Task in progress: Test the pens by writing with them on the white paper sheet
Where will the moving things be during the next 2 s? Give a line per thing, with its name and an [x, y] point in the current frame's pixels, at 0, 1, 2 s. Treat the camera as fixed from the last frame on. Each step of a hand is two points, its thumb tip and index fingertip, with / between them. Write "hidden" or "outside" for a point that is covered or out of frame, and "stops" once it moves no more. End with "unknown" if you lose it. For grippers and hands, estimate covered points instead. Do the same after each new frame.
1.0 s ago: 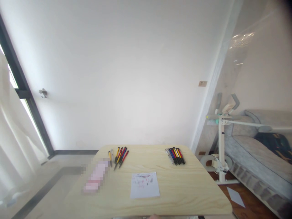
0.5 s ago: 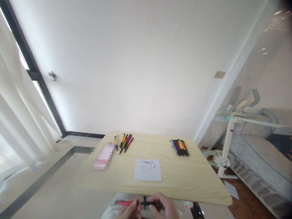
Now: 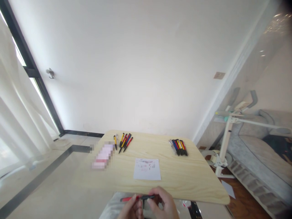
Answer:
right hand: [148, 201]/[147, 198] [148, 200]/[146, 198] [152, 195]/[150, 194]

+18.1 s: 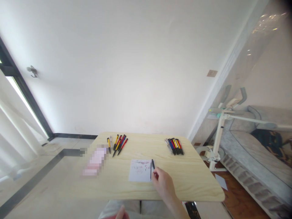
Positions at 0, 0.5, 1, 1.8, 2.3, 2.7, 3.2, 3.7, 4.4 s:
right hand: [155, 174]/[153, 177] [147, 195]/[148, 206] [142, 191]/[139, 189] [142, 173]/[140, 172] [141, 170]/[140, 166] [144, 164]/[140, 164] [141, 169]/[142, 166] [157, 167]/[156, 167] [161, 171]/[161, 171]

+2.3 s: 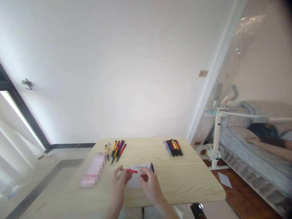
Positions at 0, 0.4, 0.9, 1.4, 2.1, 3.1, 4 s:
red pen barrel: [130, 171] [133, 171] [133, 170] [128, 174] [137, 178] [137, 173] [135, 172]
left hand: [127, 169]/[123, 166] [130, 168]/[128, 162] [131, 167]/[128, 160] [127, 167]/[126, 164] [138, 167]/[139, 162] [137, 173]/[137, 170] [135, 176]/[136, 172]
right hand: [139, 175]/[139, 171] [142, 168]/[139, 169] [140, 174]/[140, 171] [155, 171]/[155, 171] [159, 175]/[160, 174] [154, 176]/[155, 175] [149, 175]/[151, 174]

